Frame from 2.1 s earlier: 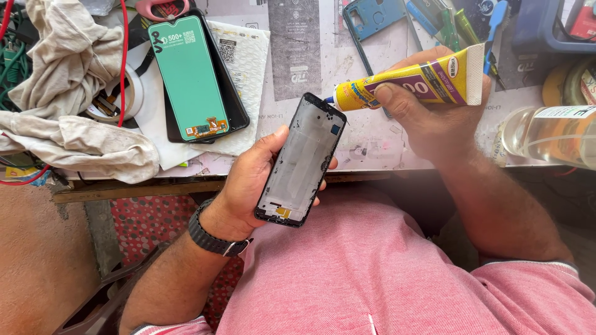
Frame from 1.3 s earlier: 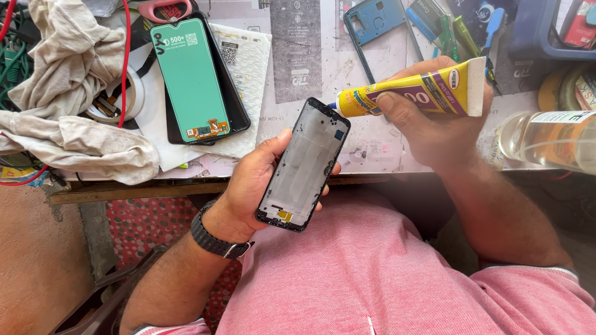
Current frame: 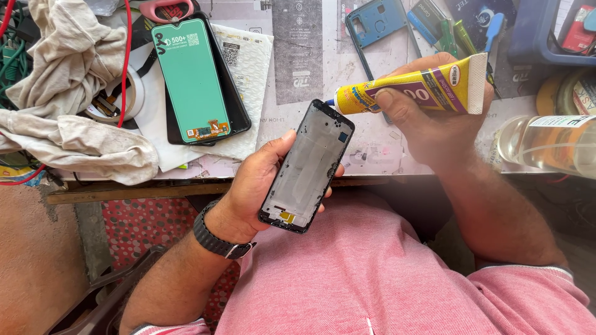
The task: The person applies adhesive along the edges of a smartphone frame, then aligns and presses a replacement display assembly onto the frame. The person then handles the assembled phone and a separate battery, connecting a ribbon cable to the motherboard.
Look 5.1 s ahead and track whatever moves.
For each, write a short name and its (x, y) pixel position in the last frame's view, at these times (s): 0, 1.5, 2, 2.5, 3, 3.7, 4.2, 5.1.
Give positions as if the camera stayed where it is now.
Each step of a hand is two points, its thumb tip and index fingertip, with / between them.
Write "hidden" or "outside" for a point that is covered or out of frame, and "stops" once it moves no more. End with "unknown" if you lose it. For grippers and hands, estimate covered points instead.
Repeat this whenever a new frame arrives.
black smartphone frame with silver plate: (306, 166) (312, 167) (313, 168) (332, 169) (332, 155) stops
yellow and purple glue tube: (416, 89) (421, 88) (425, 92) (419, 88) (390, 190) (375, 186) (376, 182) (377, 169)
left hand: (287, 131)/(335, 144) (294, 132)/(341, 146) (294, 132)/(342, 145) (308, 131)/(360, 142) (308, 125)/(352, 134) (308, 124)/(344, 134) (309, 124)/(348, 131) (304, 123)/(353, 136)
right hand: (383, 92)/(395, 87) (385, 91)/(399, 86) (392, 94)/(404, 88) (390, 92)/(407, 79) (366, 192)/(369, 169) (341, 193)/(341, 174) (342, 191)/(343, 183) (347, 177)/(345, 165)

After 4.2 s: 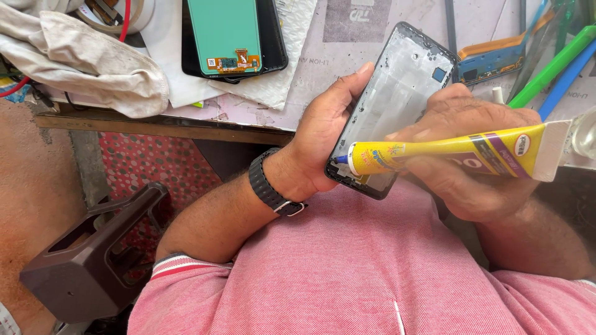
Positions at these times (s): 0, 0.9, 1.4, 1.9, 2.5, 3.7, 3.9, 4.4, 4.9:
yellow and purple glue tube: (458, 154) (465, 137) (458, 144) (460, 136) (468, 128) (469, 129) (470, 125) (471, 122) (475, 114)
left hand: (364, 67)/(415, 83) (361, 65)/(420, 90) (359, 65)/(418, 86) (360, 64)/(418, 88) (361, 64)/(421, 90) (360, 66)/(421, 90) (360, 65)/(421, 90) (361, 65)/(422, 87) (362, 65)/(426, 90)
right hand: (405, 158)/(413, 148) (416, 141)/(422, 125) (412, 147)/(418, 133) (415, 141)/(421, 123) (425, 130)/(435, 115) (425, 132)/(434, 117) (423, 131)/(433, 120) (425, 126)/(433, 120) (428, 116)/(447, 101)

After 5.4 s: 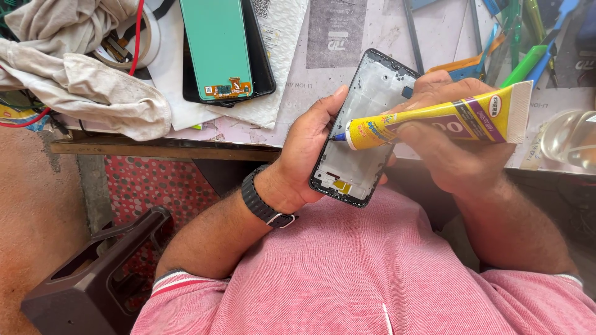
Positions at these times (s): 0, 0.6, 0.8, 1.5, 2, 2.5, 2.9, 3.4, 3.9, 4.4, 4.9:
yellow and purple glue tube: (438, 122) (440, 121) (437, 126) (428, 140) (436, 123) (442, 114) (443, 108) (445, 102) (447, 97) (442, 103) (448, 91)
right hand: (400, 126)/(413, 109) (402, 122)/(418, 103) (401, 126)/(417, 107) (398, 148)/(403, 137) (399, 127)/(412, 110) (410, 118)/(426, 98) (414, 111)/(426, 94) (415, 105)/(431, 88) (417, 102)/(434, 85) (417, 110)/(431, 92) (419, 97)/(436, 81)

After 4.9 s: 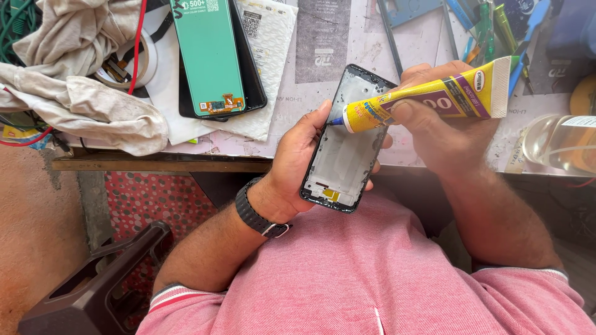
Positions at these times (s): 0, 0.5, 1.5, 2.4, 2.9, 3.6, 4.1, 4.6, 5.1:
yellow and purple glue tube: (425, 100) (428, 94) (430, 89) (434, 81) (436, 78) (437, 73) (440, 71) stops
right hand: (399, 106)/(413, 91) (400, 104)/(416, 91) (400, 98)/(417, 84) (404, 91)/(418, 77) (405, 88)/(420, 74) (409, 81)/(425, 68) (412, 78)/(428, 65) (414, 74)/(429, 63) (415, 72)/(431, 59)

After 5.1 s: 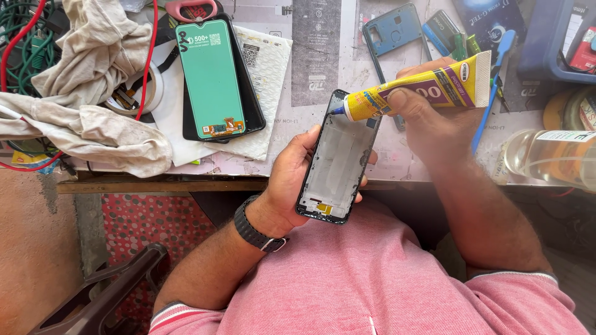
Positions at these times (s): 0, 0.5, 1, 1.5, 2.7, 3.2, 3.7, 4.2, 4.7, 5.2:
yellow and purple glue tube: (419, 90) (421, 86) (422, 85) (424, 84) (431, 79) (432, 77) (436, 76) (437, 79) (436, 78) (447, 78)
right hand: (396, 95)/(409, 83) (399, 91)/(412, 79) (401, 89)/(414, 75) (401, 87)/(415, 73) (408, 81)/(422, 72) (411, 79)/(425, 65) (414, 77)/(431, 63) (415, 79)/(431, 64) (416, 77)/(433, 63) (432, 73)/(449, 69)

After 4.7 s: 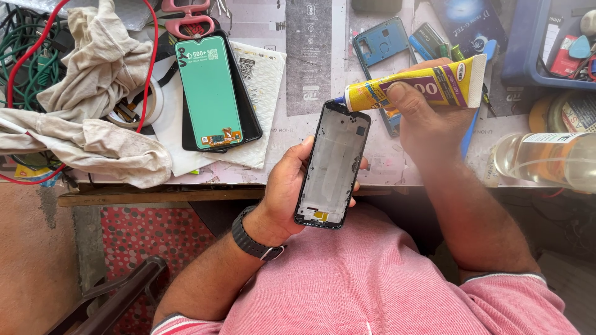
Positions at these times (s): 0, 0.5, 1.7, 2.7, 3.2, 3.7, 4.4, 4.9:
black smartphone frame with silver plate: (332, 165) (329, 162) (324, 112) stops
yellow and purple glue tube: (416, 87) (426, 88) (539, 257) (443, 164) (424, 167) stops
small white cap with pin: hidden hidden (460, 151) (384, 178) (393, 190) (400, 193) (404, 191) (406, 192)
left hand: (308, 136)/(355, 138) (304, 135)/(352, 134) (383, 135)/(377, 108) (379, 173)/(375, 169) (386, 187)/(384, 185) (394, 187)/(391, 186) (399, 185)/(398, 184) (401, 187)/(400, 185)
right hand: (397, 87)/(412, 74) (413, 84)/(427, 79) (541, 268)/(534, 246) (460, 167)/(439, 152) (431, 160)/(412, 166) (435, 160)/(412, 161) (440, 165)/(418, 161) (439, 164)/(418, 160)

